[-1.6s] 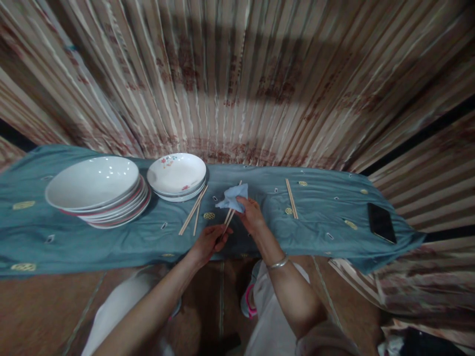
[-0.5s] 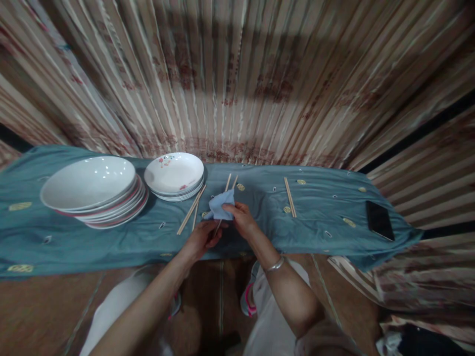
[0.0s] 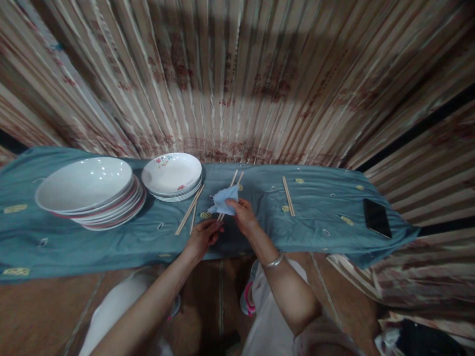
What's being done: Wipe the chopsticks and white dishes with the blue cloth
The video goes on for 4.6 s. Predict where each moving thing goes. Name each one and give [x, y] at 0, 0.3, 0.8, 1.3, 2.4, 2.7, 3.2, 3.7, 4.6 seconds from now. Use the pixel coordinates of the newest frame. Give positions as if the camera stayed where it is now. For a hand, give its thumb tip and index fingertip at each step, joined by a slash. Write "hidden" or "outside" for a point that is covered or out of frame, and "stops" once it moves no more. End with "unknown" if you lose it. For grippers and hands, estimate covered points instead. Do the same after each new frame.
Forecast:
blue cloth: [224, 201] [228, 199] [228, 198] [238, 194] [216, 208] [212, 211] [225, 202] [241, 192] [216, 209]
left hand: [224, 222]/[223, 223] [224, 222]/[224, 225] [224, 222]/[224, 225] [226, 225]/[226, 230] [220, 219]/[217, 226] [217, 219]/[210, 226] [220, 218]/[219, 227] [222, 223]/[221, 231] [219, 219]/[215, 228]
right hand: [225, 201]/[224, 198] [229, 198]/[228, 197] [230, 196]/[230, 195] [241, 186]/[239, 189] [219, 200]/[217, 203] [214, 205]/[213, 208] [228, 195]/[227, 197] [244, 187]/[243, 187] [217, 202]/[216, 205]

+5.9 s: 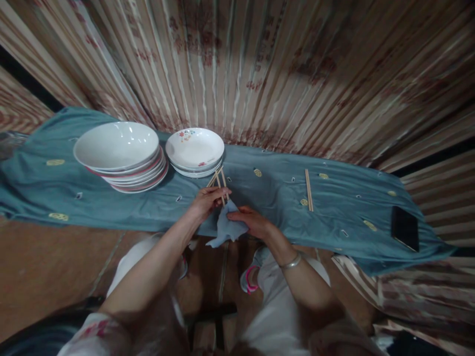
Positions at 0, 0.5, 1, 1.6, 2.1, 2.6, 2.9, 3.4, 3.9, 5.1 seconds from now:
blue cloth: [229, 225] [227, 236] [232, 222] [230, 230] [234, 221] [233, 221] [233, 229] [232, 229] [232, 218] [246, 185]
pair of wooden chopsticks: [226, 202] [221, 200] [233, 209] [225, 202] [232, 207] [231, 203] [220, 195] [225, 200] [233, 210] [254, 178]
left hand: [233, 189]/[231, 193] [227, 186]/[221, 189] [236, 195]/[234, 197] [230, 189]/[225, 192] [235, 194]/[232, 195] [233, 192]/[229, 192] [224, 185]/[219, 187] [232, 190]/[224, 194] [238, 198]/[233, 200] [245, 202]/[243, 203]
right hand: [226, 217]/[226, 220] [224, 227]/[224, 231] [230, 212]/[230, 216] [227, 224]/[225, 226] [230, 214]/[231, 216] [230, 211]/[230, 215] [229, 223]/[227, 225] [227, 223]/[227, 224] [227, 212]/[229, 214] [249, 178]/[246, 179]

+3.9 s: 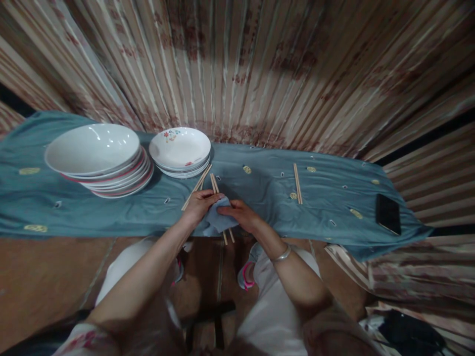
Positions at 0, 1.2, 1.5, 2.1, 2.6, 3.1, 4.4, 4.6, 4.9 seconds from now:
blue cloth: [220, 217] [233, 182] [237, 181] [257, 170] [280, 168] hidden [277, 202] [303, 199] [310, 200]
pair of wooden chopsticks: [222, 209] [243, 174] [245, 177] [248, 189] [246, 184] [237, 172] [277, 170] [299, 174] [303, 181]
left hand: [225, 196]/[222, 198] [232, 199]/[232, 201] [234, 201]/[233, 202] [235, 209]/[233, 209] [229, 209]/[227, 210] [230, 198]/[229, 198] [240, 199]/[236, 191] [237, 200]/[234, 192] [235, 199]/[232, 192]
right hand: [215, 211]/[218, 213] [236, 175]/[233, 177] [239, 172]/[237, 175] [260, 163]/[259, 165] [283, 163]/[285, 161] unknown

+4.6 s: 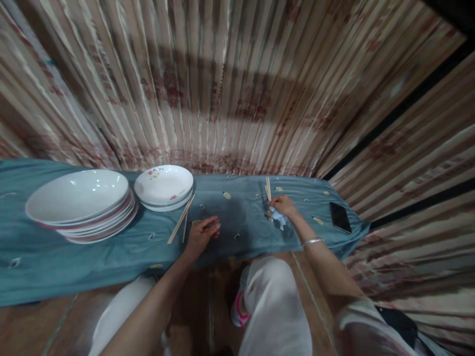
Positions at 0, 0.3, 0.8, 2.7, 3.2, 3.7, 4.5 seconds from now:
blue cloth: [278, 217] [284, 216] hidden [286, 212] [225, 213] [225, 210] [226, 206]
pair of wooden chopsticks: [181, 220] [181, 220] [181, 220] [181, 220] [182, 218] [181, 219] [206, 209]
left hand: [223, 225]/[219, 219] [221, 225]/[217, 219] [219, 224]/[216, 219] [207, 223]/[207, 219] [179, 231]/[180, 225] [177, 229]/[179, 229] [202, 226]/[201, 226]

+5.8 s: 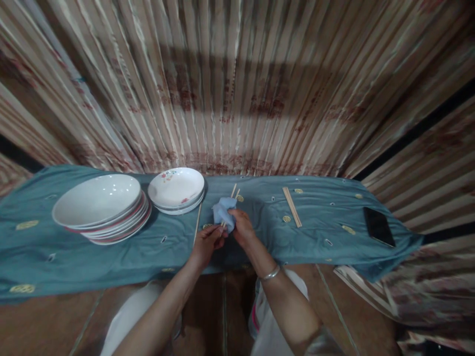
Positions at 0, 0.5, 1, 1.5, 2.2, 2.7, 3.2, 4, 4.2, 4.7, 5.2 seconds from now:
blue cloth: [225, 213] [225, 213] [225, 214] [237, 207] [225, 215] [240, 205] [225, 216] [239, 207] [238, 208] [221, 218] [221, 237]
pair of wooden chopsticks: [229, 209] [230, 214] [229, 213] [232, 222] [230, 212] [233, 227] [227, 216] [231, 229] [230, 229] [228, 212] [222, 239]
left hand: [226, 227]/[226, 229] [227, 230]/[228, 233] [226, 229]/[227, 235] [230, 236]/[230, 240] [227, 229]/[227, 232] [231, 236]/[233, 241] [225, 230]/[227, 235] [232, 238]/[229, 240] [231, 237]/[229, 240] [227, 231]/[227, 232] [211, 217]/[212, 218]

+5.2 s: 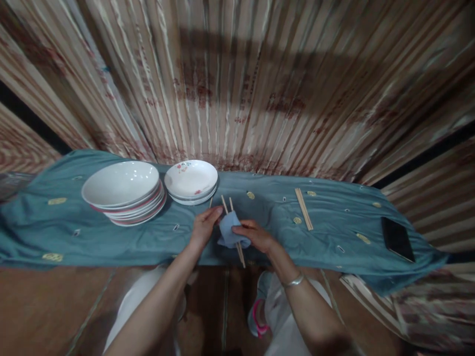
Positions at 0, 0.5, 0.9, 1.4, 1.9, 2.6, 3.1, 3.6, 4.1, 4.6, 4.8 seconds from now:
blue cloth: [232, 230] [229, 240] [226, 257] [227, 252] [227, 251] [228, 252] [229, 248] [226, 264] [230, 253] [230, 249] [229, 257]
pair of wooden chopsticks: [234, 231] [232, 242] [221, 237] [229, 245] [227, 243] [231, 250] [233, 251] [221, 239] [231, 248] [232, 245] [226, 240]
left hand: [223, 209]/[224, 211] [230, 216]/[230, 216] [218, 209]/[216, 211] [227, 216]/[224, 220] [225, 213]/[221, 218] [230, 217]/[228, 219] [232, 218]/[228, 221] [222, 210]/[216, 213] [231, 217]/[230, 219] [229, 215]/[225, 218] [223, 212]/[218, 215]
right hand: [232, 229]/[230, 230] [228, 237]/[229, 243] [224, 256]/[224, 259] [226, 248]/[225, 250] [226, 247]/[224, 249] [229, 244]/[226, 247] [229, 241]/[226, 244] [225, 262]/[223, 263] [229, 247]/[227, 250] [229, 242]/[226, 245] [227, 252]/[225, 255]

